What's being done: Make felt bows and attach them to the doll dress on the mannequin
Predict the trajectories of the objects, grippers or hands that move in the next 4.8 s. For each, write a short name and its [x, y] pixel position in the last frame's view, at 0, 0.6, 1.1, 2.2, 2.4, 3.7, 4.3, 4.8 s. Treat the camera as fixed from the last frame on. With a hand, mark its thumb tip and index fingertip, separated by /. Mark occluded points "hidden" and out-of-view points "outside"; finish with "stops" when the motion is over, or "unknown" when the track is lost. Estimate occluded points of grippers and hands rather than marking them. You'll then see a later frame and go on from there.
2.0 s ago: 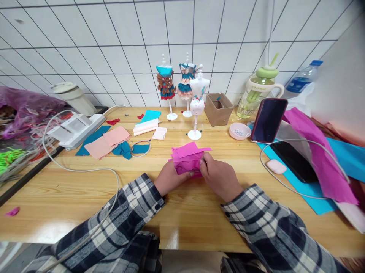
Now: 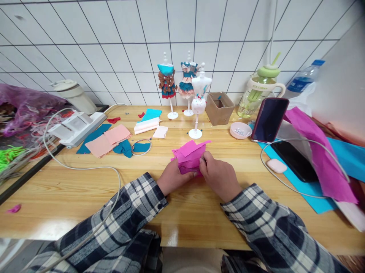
left hand: [199, 173]/[199, 158] [197, 174]/[199, 160] [198, 175]/[201, 159] [196, 171]/[194, 156] [197, 172]/[194, 158] [195, 168]/[191, 156] [196, 169]/[191, 158] [199, 172]/[196, 158]

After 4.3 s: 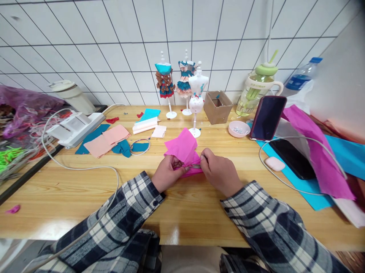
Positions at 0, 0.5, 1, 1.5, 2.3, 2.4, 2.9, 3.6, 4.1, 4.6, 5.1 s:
large magenta fabric sheet: [185, 155] [186, 154] [185, 154] [185, 155] [188, 164] [189, 164] [187, 161] [190, 164] [192, 158] [190, 160] [192, 161]
black thread snips: [196, 166] [195, 168] [194, 168] [195, 168] [205, 160] [205, 163] [205, 163] [208, 158] [215, 154] [214, 154] [218, 158]
left hand: [194, 167]/[189, 157] [197, 171]/[194, 157] [196, 171]/[193, 158] [196, 171]/[193, 156] [186, 161]/[185, 149] [184, 159]/[184, 148] [179, 154]/[181, 142] [183, 160]/[179, 143] [187, 168]/[187, 152] [179, 156]/[182, 155] [187, 167]/[188, 161]
right hand: [202, 158]/[204, 160] [198, 160]/[201, 161] [199, 159]/[202, 161] [199, 159]/[202, 160] [198, 168]/[198, 164] [198, 170]/[198, 168] [197, 169]/[199, 168] [199, 166]/[198, 151] [202, 159]/[207, 157] [202, 158]/[207, 156] [204, 161]/[208, 159]

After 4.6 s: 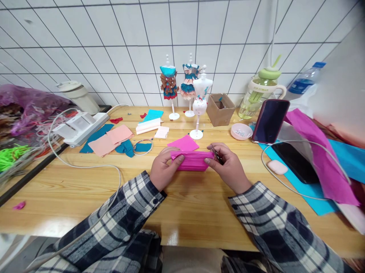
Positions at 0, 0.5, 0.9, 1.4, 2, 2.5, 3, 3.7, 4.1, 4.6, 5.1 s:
large magenta fabric sheet: [193, 161] [195, 162] [207, 171] [204, 172] [190, 157] [189, 159] [186, 162] [187, 153] [188, 154] [185, 151] [185, 149]
black thread snips: [217, 155] [221, 159] [237, 146] [233, 145] [213, 171] [214, 171] [210, 174] [211, 155] [211, 158] [212, 155] [215, 156]
left hand: [182, 157]/[185, 156] [191, 168]/[191, 162] [196, 178]/[203, 170] [196, 167]/[201, 164] [184, 155]/[187, 149] [186, 156]/[187, 151] [181, 152]/[184, 147] [176, 146]/[187, 143] [178, 147]/[184, 141] [171, 146]/[173, 143] [169, 145]/[168, 142]
right hand: [205, 159]/[210, 157] [207, 162]/[211, 160] [222, 149]/[226, 150] [219, 147]/[224, 150] [205, 170]/[198, 150] [205, 169]/[199, 167] [203, 174]/[199, 174] [201, 160]/[203, 159] [197, 167]/[199, 158] [201, 160]/[207, 161] [201, 165]/[211, 163]

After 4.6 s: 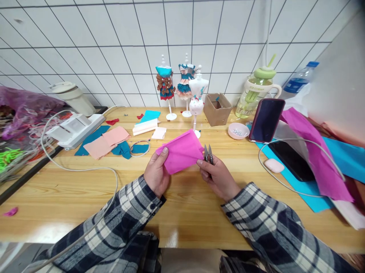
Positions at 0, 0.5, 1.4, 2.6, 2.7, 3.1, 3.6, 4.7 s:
large magenta fabric sheet: [181, 152] [181, 150] [152, 138] [181, 167] [178, 169] [174, 165] [170, 162] [175, 160]
black thread snips: [209, 155] [212, 156] [218, 152] [204, 170] [203, 174] [199, 179] [197, 173] [219, 158]
left hand: [168, 148]/[169, 145] [165, 146]/[165, 144] [142, 131]/[145, 127] [167, 145]/[184, 151] [170, 149]/[181, 151] [163, 146]/[165, 141] [158, 143]/[154, 137] [164, 146]/[160, 138]
right hand: [198, 161]/[204, 162] [198, 166]/[208, 163] [203, 154]/[203, 153] [193, 179]/[192, 176] [192, 183]/[189, 180] [192, 185]/[196, 185] [190, 177]/[193, 180] unknown

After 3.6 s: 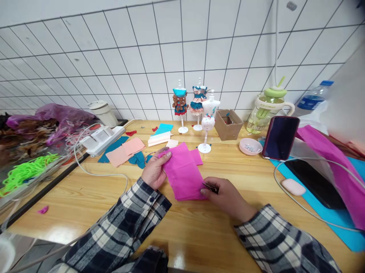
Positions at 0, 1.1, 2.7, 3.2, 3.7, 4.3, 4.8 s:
large magenta fabric sheet: [184, 174] [187, 172] [189, 173] [198, 178] [194, 175] [184, 187] [188, 169]
black thread snips: [210, 187] [234, 174] stops
left hand: [173, 155]/[169, 149] [178, 158]/[173, 150] [185, 161]/[182, 153] [185, 162]/[183, 157] [167, 150]/[190, 159] [185, 166]/[192, 167] [180, 157]/[185, 154]

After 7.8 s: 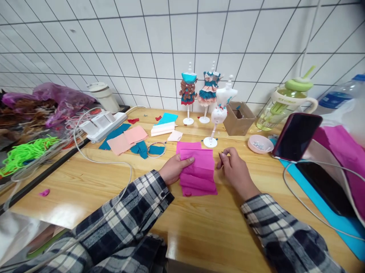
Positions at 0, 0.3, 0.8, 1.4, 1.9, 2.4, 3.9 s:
large magenta fabric sheet: [197, 172] [198, 166] [192, 162] [192, 162] [193, 164] [191, 163] [199, 190]
black thread snips: [224, 162] [218, 166] [223, 168] [223, 169] [226, 172] [224, 173] [230, 176]
left hand: [197, 159]/[201, 154] [195, 153]/[197, 149] [181, 145]/[185, 143] [185, 148]/[188, 144] [186, 149]/[192, 147] [185, 149]/[188, 144] [203, 173]/[207, 166]
right hand: [221, 155]/[221, 157] [207, 169]/[207, 167] [208, 170]/[212, 173] [208, 167]/[215, 175] [208, 172]/[208, 170] [207, 179]/[206, 174] [227, 164]/[232, 186]

